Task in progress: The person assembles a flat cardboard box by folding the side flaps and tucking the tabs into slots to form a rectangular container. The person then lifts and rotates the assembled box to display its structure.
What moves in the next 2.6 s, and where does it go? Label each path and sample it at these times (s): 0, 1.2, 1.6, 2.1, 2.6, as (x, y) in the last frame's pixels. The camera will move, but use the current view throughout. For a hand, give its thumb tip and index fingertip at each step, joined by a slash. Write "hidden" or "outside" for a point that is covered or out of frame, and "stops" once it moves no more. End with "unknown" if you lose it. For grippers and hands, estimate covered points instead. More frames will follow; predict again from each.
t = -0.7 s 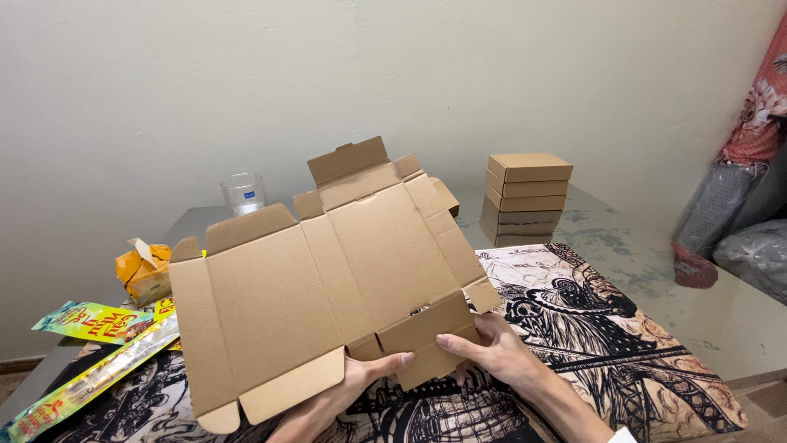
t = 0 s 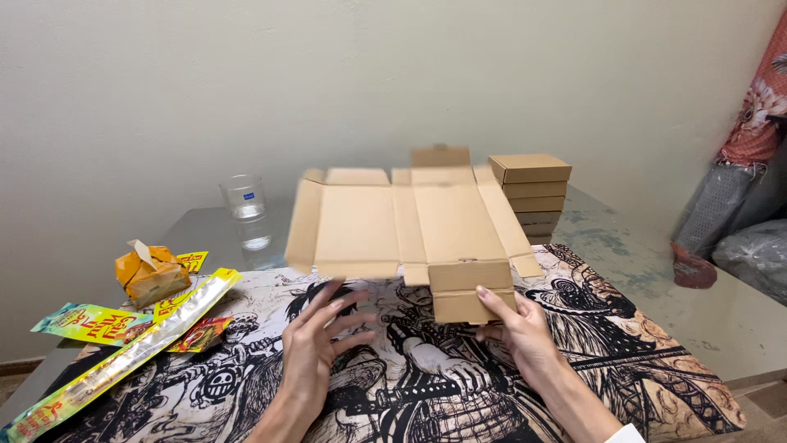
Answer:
flat brown cardboard box blank: (412, 228) (401, 241) (401, 232) (409, 241) (410, 244)
left hand: (342, 309)/(351, 288) (357, 319)/(340, 302) (353, 318)/(337, 305) (370, 330)/(353, 315) (379, 340)/(355, 320)
right hand: (481, 301)/(482, 297) (493, 295)/(504, 294) (481, 300)/(490, 293) (493, 295)/(509, 301) (490, 295)/(503, 286)

